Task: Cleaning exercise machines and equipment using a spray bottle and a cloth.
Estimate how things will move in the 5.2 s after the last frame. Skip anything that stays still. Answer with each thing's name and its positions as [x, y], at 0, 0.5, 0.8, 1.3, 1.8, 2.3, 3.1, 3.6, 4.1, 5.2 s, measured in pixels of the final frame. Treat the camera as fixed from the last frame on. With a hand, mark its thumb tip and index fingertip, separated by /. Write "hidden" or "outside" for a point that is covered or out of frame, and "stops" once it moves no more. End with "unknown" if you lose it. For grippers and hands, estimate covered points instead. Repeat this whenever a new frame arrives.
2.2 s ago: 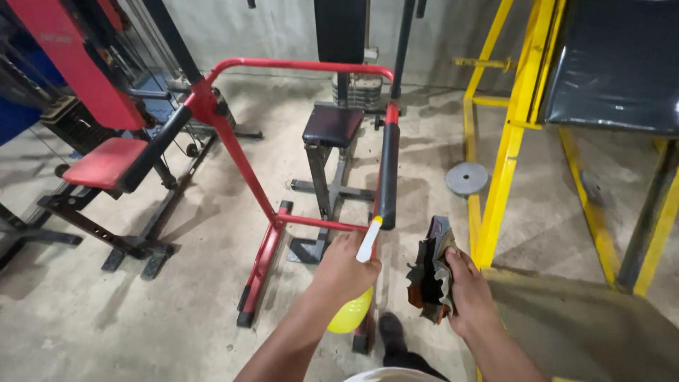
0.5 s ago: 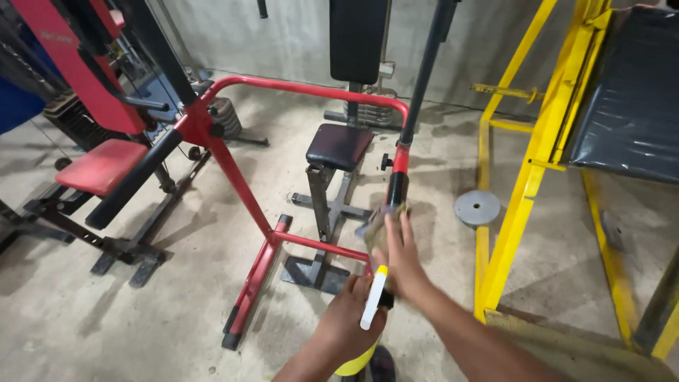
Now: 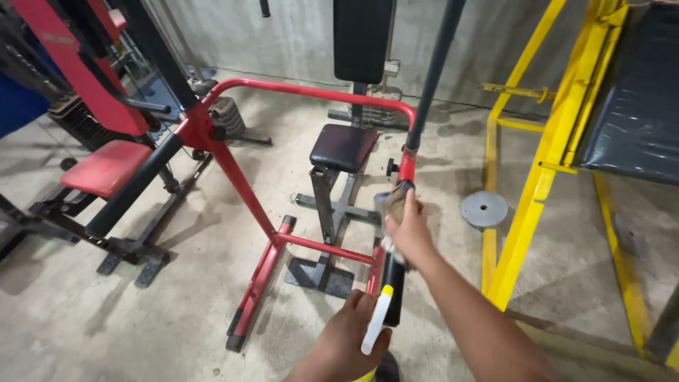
yellow spray bottle with white trigger head: [368, 352] [368, 354] [368, 356] [348, 377] outside [348, 360] [345, 371] outside [336, 364] [327, 288]
multicolored cleaning cloth: [394, 210] [404, 195] [399, 235] [402, 328] [392, 272] [390, 222] [394, 213] [386, 285] [385, 254] [402, 198]
left hand: [385, 336]/[386, 312] [387, 335]/[384, 313] [388, 330]/[375, 297] [365, 355]/[363, 321] [352, 358]/[346, 326] [359, 339]/[357, 312] [358, 348]/[350, 314] [352, 381]/[342, 344] [352, 340]/[342, 307] [344, 275]/[345, 244]
right hand: [388, 219]/[414, 189] [410, 181]/[406, 178] [416, 216]/[384, 229] [396, 318]/[399, 304] [370, 307]/[370, 277] [384, 224]/[379, 209] [383, 231]/[382, 208] [372, 323]/[366, 284] [374, 270]/[378, 239] [390, 218]/[403, 188]

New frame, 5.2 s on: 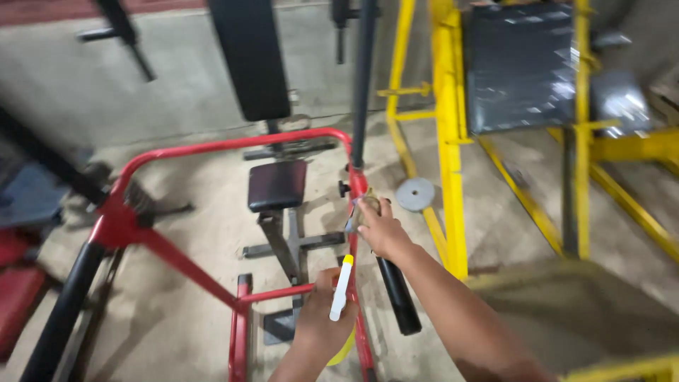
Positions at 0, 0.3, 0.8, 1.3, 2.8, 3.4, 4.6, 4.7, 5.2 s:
yellow spray bottle with white trigger head: [338, 324] [339, 312] [351, 312] [356, 319] [353, 233] [354, 215] [359, 238] [357, 239] [336, 214]
multicolored cleaning cloth: [364, 209] [377, 232] [392, 262] [388, 261] [385, 226] [381, 235] [385, 234] [387, 234] [372, 215]
left hand: [349, 302]/[337, 272] [353, 295]/[348, 269] [367, 295]/[361, 270] [378, 297]/[364, 274] [378, 222]/[373, 210] [377, 212]/[382, 188] [374, 244]/[367, 192] [372, 243]/[365, 201] [350, 214]/[352, 172]
right hand: [361, 231]/[361, 199] [371, 260]/[365, 230] [377, 291]/[371, 268] [376, 298]/[367, 278] [369, 245]/[382, 228] [352, 256]/[382, 217] [353, 268]/[375, 224] [362, 262]/[381, 225] [367, 235]/[388, 207]

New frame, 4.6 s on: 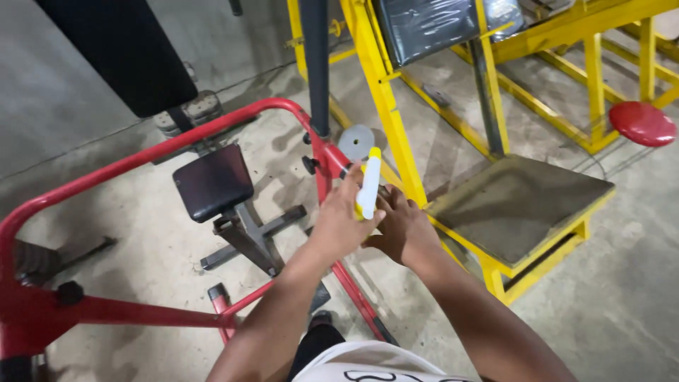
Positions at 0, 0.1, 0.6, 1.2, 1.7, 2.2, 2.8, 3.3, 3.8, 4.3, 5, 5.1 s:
yellow spray bottle with white trigger head: [364, 212] [359, 214] [324, 196] [282, 156] [280, 151] [278, 151] [272, 150] [283, 160] [276, 146] [273, 80] [249, 130] [248, 131]
multicolored cleaning cloth: [384, 197] [384, 197] [359, 182] [342, 127] outside [354, 35] [344, 65] [353, 153] [353, 152] [356, 158] outside outside
left hand: [382, 213]/[354, 161] [376, 213]/[353, 171] [340, 190]/[324, 143] [295, 145]/[289, 111] [290, 137]/[283, 104] [288, 142]/[284, 112] [287, 144]/[282, 109] [298, 154]/[292, 117] [292, 140]/[289, 105] [289, 69]/[285, 17] [262, 119]/[260, 77] [263, 119]/[259, 74]
right hand: [363, 244]/[369, 192] [368, 234]/[373, 190] [362, 205]/[373, 168] [347, 141]/[350, 107] outside [312, 68]/[300, 29] [310, 92]/[299, 55] [326, 180]/[316, 164] [327, 181]/[323, 164] [318, 180]/[317, 160] outside outside

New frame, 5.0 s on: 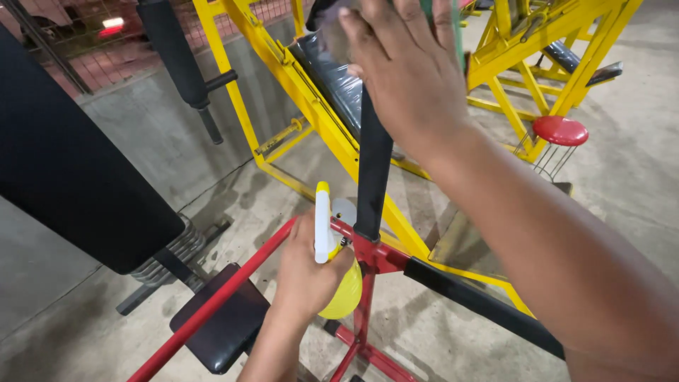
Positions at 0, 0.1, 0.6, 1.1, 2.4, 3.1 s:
yellow spray bottle with white trigger head: [335, 267] [334, 269] [331, 280] [335, 285] [356, 287] [355, 283]
multicolored cleaning cloth: [387, 27] [423, 47] [383, 227] [382, 74] [387, 173] [394, 111]
left hand: [346, 252]/[329, 211] [347, 251]/[326, 208] [342, 261]/[323, 222] [347, 267]/[328, 226] [367, 270]/[353, 237] [367, 268]/[355, 228]
right hand: [352, 76]/[342, 14] [354, 89]/[352, 30] [363, 254]/[346, 230] [360, 102]/[353, 50] [386, 188]/[394, 144] [388, 133]/[389, 97]

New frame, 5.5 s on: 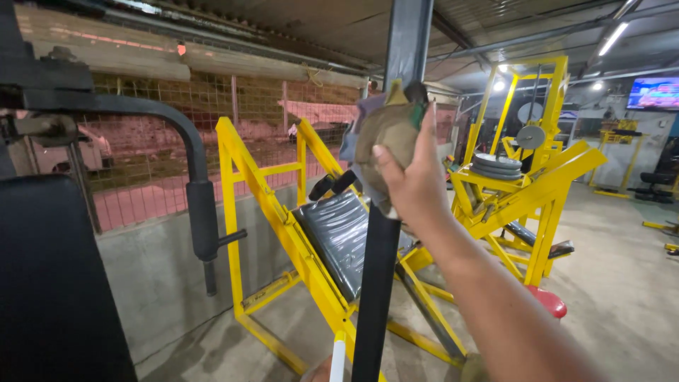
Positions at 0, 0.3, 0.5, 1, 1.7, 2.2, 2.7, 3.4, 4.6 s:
multicolored cleaning cloth: [386, 140] [389, 203] [377, 296] outside outside outside outside outside outside
right hand: [375, 157]/[419, 110] [376, 211]/[397, 189] [364, 303]/[385, 282] outside outside outside outside outside outside

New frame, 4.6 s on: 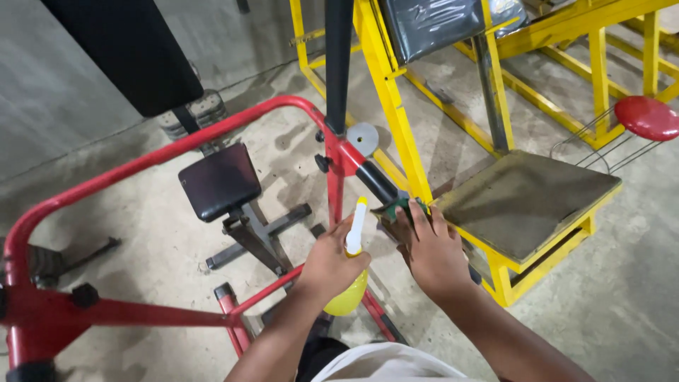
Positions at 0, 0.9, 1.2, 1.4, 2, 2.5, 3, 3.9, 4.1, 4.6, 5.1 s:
yellow spray bottle with white trigger head: [349, 266] [303, 234] [283, 221] [282, 216] [276, 201] [273, 182] [248, 166] [195, 175] [198, 177] [226, 181] [258, 175]
multicolored cleaning cloth: [402, 218] [364, 173] [343, 161] [343, 165] [368, 166] [324, 155] [322, 110] [234, 129] [256, 116] [302, 114] [323, 164]
left hand: [364, 256]/[354, 215] [317, 221]/[313, 182] [299, 211]/[295, 173] [298, 206]/[300, 170] [291, 193]/[297, 158] [285, 171]/[285, 141] [258, 154]/[253, 128] [204, 163]/[195, 130] [209, 166]/[199, 133] [236, 169]/[233, 140] [271, 163]/[272, 140]
right hand: [404, 247]/[400, 209] [367, 191]/[361, 162] [348, 164]/[360, 146] [338, 161]/[361, 151] [370, 156]/[383, 162] [328, 161]/[339, 132] [307, 119]/[305, 91] [208, 149]/[194, 137] [232, 143]/[217, 125] [306, 126]/[310, 99] [306, 178]/[299, 161]

